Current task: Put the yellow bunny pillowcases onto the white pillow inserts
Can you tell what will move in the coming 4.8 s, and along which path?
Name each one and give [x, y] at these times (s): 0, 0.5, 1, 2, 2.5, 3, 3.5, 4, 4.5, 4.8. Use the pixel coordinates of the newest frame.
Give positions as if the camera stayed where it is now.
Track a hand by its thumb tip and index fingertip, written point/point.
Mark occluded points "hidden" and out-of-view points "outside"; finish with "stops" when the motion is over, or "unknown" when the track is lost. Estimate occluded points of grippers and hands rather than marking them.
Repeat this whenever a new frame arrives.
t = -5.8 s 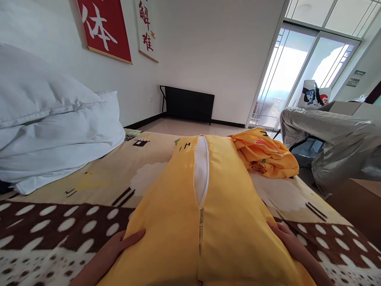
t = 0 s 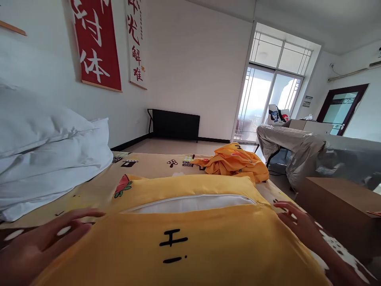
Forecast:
yellow pillowcase with white pillow insert: [188, 230] [192, 230] [194, 222] [186, 183] stops
right hand: [279, 214]/[274, 209] [242, 215]/[241, 210] [244, 176]/[250, 184] [229, 185]/[233, 196] [232, 187]/[238, 197] [235, 195]/[241, 199] [237, 198]/[245, 201] [238, 197]/[244, 200] [215, 222]/[210, 213] [195, 234]/[183, 214]

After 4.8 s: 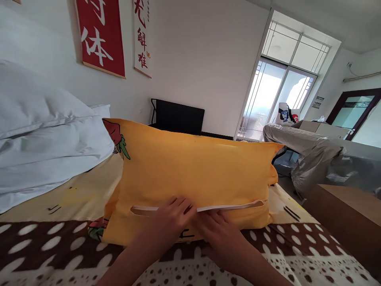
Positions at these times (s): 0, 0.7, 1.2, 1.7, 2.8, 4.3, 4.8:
yellow pillowcase with white pillow insert: [193, 184] [193, 185] [192, 185] [196, 183] [201, 179] [191, 183] [189, 181]
left hand: [180, 211]/[190, 214] [177, 223]/[190, 222] [177, 229]/[191, 221] [185, 218]/[193, 218] [194, 197]/[197, 200] [226, 205]/[230, 211] [233, 216]/[234, 220]
right hand: [205, 248]/[192, 224] [214, 233]/[205, 215] [237, 232]/[226, 218] [245, 219]/[245, 223] [245, 202]/[242, 203] [268, 194]/[267, 203] [261, 205]/[265, 218]

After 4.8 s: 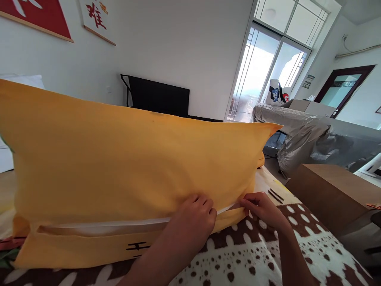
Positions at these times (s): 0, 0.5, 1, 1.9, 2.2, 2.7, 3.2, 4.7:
yellow pillowcase with white pillow insert: [143, 181] [151, 178] [154, 176] [157, 174] [157, 176] [162, 175] [158, 177] [156, 177]
left hand: [204, 221]/[205, 226] [192, 208]/[204, 209] [189, 202]/[202, 205] [227, 226]/[235, 226] [222, 219]/[234, 215] [224, 221]/[227, 226] [210, 223]/[221, 221] [239, 217]/[236, 222]
right hand: [241, 201]/[245, 215] [245, 198]/[244, 204] [236, 193]/[242, 200] [243, 212]/[246, 215] [242, 213]/[245, 216] [242, 203]/[244, 210] [239, 206]/[242, 212] [240, 218]/[242, 224]

